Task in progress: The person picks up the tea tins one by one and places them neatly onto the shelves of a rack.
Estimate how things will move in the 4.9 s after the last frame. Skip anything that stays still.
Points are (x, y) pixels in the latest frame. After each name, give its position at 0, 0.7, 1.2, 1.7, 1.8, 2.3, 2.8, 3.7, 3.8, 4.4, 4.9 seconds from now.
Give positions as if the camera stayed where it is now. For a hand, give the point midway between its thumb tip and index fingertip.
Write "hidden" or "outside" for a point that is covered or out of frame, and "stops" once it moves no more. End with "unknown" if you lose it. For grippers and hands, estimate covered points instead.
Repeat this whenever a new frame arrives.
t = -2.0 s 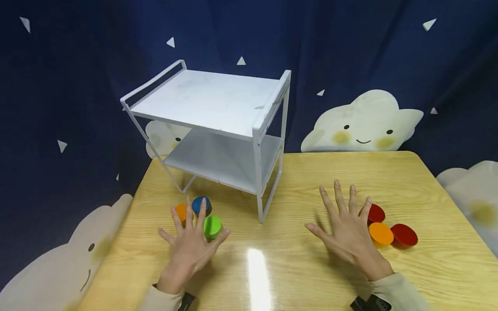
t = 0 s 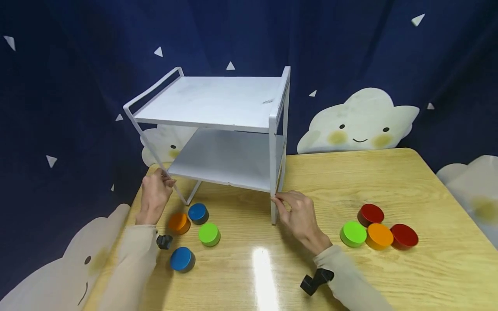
white two-tier rack: (219, 140) (238, 137) (264, 134) (272, 136) stops
green tea tin: (353, 234) (353, 234) (353, 234) (353, 234) (353, 234) (353, 234) (353, 234) (351, 231) (348, 229) (330, 218) (313, 211)
left hand: (172, 180) (188, 187) (211, 192) (218, 196) (218, 196) (222, 194) (217, 185) stops
right hand: (274, 198) (299, 191) (327, 186) (334, 187) (335, 187) (338, 191) (354, 228) (346, 228) (345, 227) (327, 216) (310, 208)

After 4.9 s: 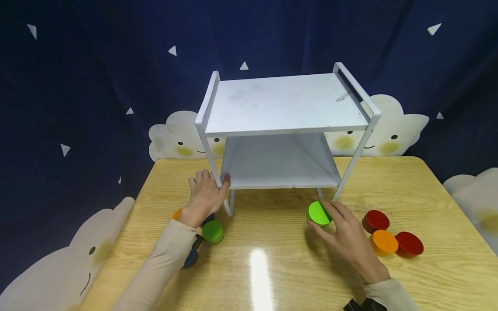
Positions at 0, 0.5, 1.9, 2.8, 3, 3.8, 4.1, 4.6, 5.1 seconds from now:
green tea tin: (319, 214) (300, 205) (242, 174) stops
right hand: (316, 211) (295, 201) (239, 172) (237, 172) (237, 172) (273, 177) (290, 186) (335, 201) (374, 230)

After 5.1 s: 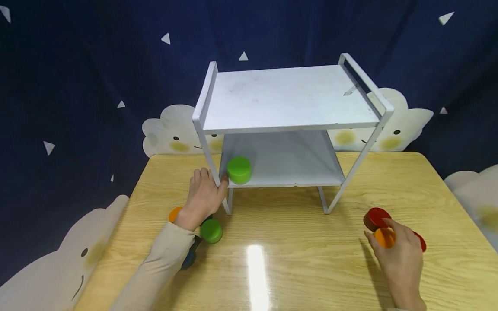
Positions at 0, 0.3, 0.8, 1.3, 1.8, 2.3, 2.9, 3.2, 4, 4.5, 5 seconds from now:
orange tea tin: (385, 239) (386, 241) (381, 240) (380, 240) (381, 241) (376, 240) (364, 238) (354, 236) (335, 227) (325, 225) (313, 220)
right hand: (377, 228) (383, 235) (381, 237) (380, 237) (387, 235) (382, 233) (363, 234) (354, 231) (335, 223) (325, 221) (313, 217)

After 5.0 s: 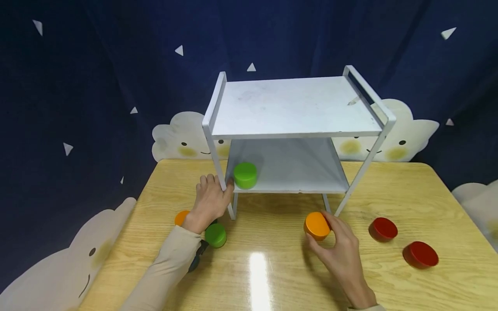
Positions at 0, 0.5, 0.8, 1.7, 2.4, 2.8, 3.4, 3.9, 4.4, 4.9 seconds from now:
orange tea tin: (317, 226) (305, 216) (297, 209) (289, 194) (279, 181) (276, 176) stops
right hand: (317, 224) (304, 213) (297, 207) (290, 192) (279, 179) (275, 175) (271, 172) stops

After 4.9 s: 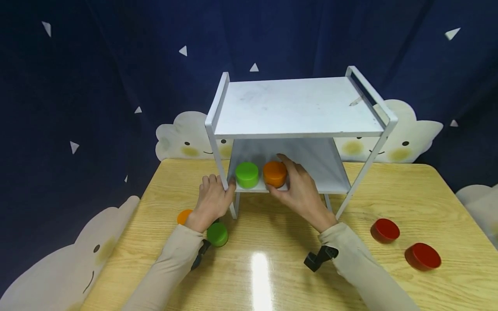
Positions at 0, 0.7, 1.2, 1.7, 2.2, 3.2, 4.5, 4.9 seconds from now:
right hand: (275, 170) (284, 175) (309, 189) (335, 210) (350, 222) (415, 248) (420, 251) (420, 249)

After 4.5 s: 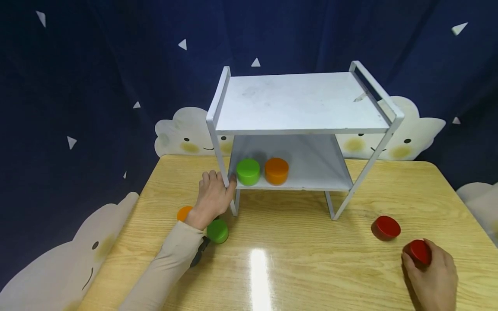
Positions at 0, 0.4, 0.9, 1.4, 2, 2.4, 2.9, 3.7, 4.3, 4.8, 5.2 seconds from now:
red tea tin: (418, 253) (417, 251) (413, 248) (406, 243) (386, 234) (376, 232) (367, 226) (354, 213) (338, 201) (323, 182) (315, 175)
right hand: (421, 248) (421, 246) (416, 243) (407, 238) (385, 233) (376, 228) (366, 221) (350, 209) (335, 196) (320, 178) (311, 172)

